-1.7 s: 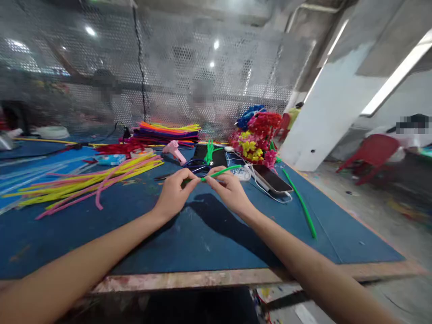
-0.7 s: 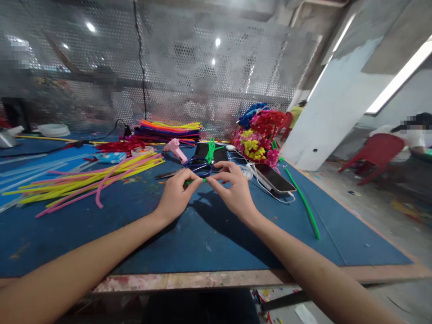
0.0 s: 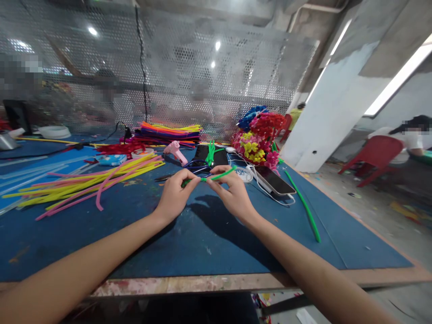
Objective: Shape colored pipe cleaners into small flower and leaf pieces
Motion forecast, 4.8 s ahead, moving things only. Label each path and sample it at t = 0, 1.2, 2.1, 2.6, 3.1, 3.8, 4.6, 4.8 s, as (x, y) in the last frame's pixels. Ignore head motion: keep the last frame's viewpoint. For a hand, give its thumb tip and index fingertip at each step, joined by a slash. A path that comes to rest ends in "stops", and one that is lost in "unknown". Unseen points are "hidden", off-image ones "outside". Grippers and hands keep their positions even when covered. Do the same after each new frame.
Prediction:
left hand: (200, 178)/(197, 185) (201, 179)/(197, 187) (203, 187)/(201, 191) (204, 188)/(206, 187) (203, 186)/(203, 189) (203, 185)/(204, 188) stops
right hand: (209, 181)/(206, 184) (213, 184)/(205, 184) (209, 183)/(215, 184) (209, 183)/(210, 183) (214, 187)/(207, 188) (209, 180)/(209, 189) (215, 191)/(207, 189) (211, 188)/(205, 186)

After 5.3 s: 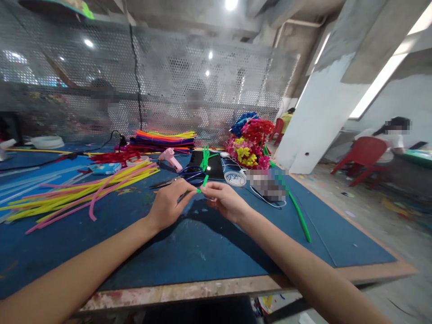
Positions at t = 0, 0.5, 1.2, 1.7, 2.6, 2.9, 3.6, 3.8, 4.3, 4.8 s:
green pipe cleaner stem: (198, 190) (198, 188) (198, 189) (200, 192) (197, 185) (197, 187) (192, 183) (194, 182) stops
left hand: (196, 192)/(197, 193) (195, 192)/(196, 191) (194, 188)/(195, 192) (196, 191)/(197, 194) (194, 185)/(193, 190) (194, 185)/(194, 190) (192, 182)/(191, 188) (191, 182)/(190, 188) (193, 186)/(193, 189) (192, 186)/(191, 188)
right hand: (200, 190)/(204, 193) (201, 188)/(201, 187) (202, 195)/(197, 193) (199, 189)/(201, 195) (205, 187)/(203, 188) (199, 187)/(199, 192) (204, 188)/(194, 186) (204, 187)/(196, 183) (201, 184)/(204, 188) (202, 187)/(208, 191)

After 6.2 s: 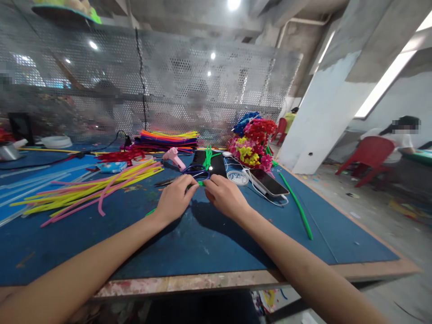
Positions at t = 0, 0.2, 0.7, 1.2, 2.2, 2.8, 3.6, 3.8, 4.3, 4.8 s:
right hand: (207, 188)/(206, 189) (207, 185)/(202, 172) (211, 190)/(204, 187) (206, 187)/(203, 185) (206, 186)/(201, 183) (208, 178)/(220, 174) (211, 191)/(201, 191) (208, 188)/(201, 187) (208, 177)/(207, 187) (208, 178)/(209, 182)

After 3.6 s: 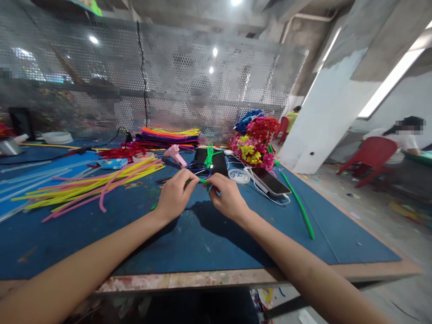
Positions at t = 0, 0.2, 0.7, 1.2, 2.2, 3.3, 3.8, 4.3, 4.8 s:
right hand: (213, 189)/(203, 189) (210, 186)/(203, 185) (210, 175)/(209, 185) (210, 176)/(212, 181) (211, 174)/(209, 177) (213, 180)/(206, 172) (212, 184)/(209, 185) (212, 183)/(209, 182) (213, 180)/(209, 178)

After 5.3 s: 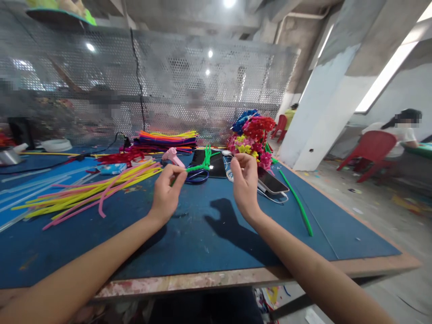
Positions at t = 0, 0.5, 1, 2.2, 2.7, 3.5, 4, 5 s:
green pipe cleaner stem: (188, 170) (205, 200) (217, 152) (201, 192) (216, 193) (224, 187) (234, 184) (236, 186)
left hand: (187, 173)/(186, 176) (199, 183)/(199, 180) (194, 175)/(201, 172) (202, 192)/(199, 194) (200, 195)/(200, 195) (199, 192)/(195, 198) (200, 198)/(197, 202) (200, 197)/(198, 199)
right hand: (231, 162)/(233, 157) (202, 184)/(196, 169) (214, 130)/(205, 137) (204, 190)/(202, 194) (205, 194)/(206, 199) (206, 191)/(207, 197) (204, 203)/(211, 206) (205, 195)/(206, 200)

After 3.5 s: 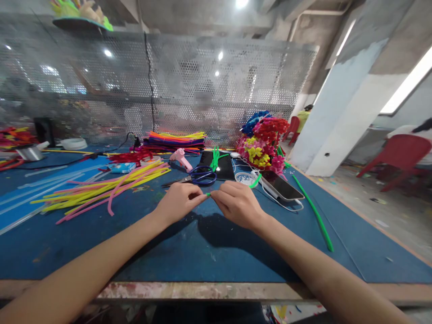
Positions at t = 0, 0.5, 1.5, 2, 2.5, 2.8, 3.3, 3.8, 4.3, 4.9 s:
green pipe cleaner stem: (233, 192) (245, 189) (246, 191) (245, 186) (230, 198) (212, 198) (210, 218) (210, 211) (191, 193) (195, 192)
blue-handled scissors: (192, 178) (192, 178) (192, 178) (192, 178) (192, 178) (192, 178) (189, 177) (196, 150) (197, 243) (188, 222)
left hand: (207, 196)/(202, 202) (208, 202)/(205, 206) (207, 201)/(206, 203) (208, 202)/(205, 208) (204, 198)/(206, 198) (205, 199)/(208, 200) (172, 203)/(176, 207) (165, 193)/(173, 187) (163, 191)/(168, 187) (164, 199)/(164, 201)
right hand: (214, 195)/(215, 201) (212, 207)/(218, 211) (212, 199)/(213, 204) (214, 205)/(217, 207) (212, 198)/(210, 201) (212, 201)/(210, 204) (200, 176)/(194, 174) (184, 158)/(197, 159) (195, 209)/(187, 267) (187, 191)/(182, 237)

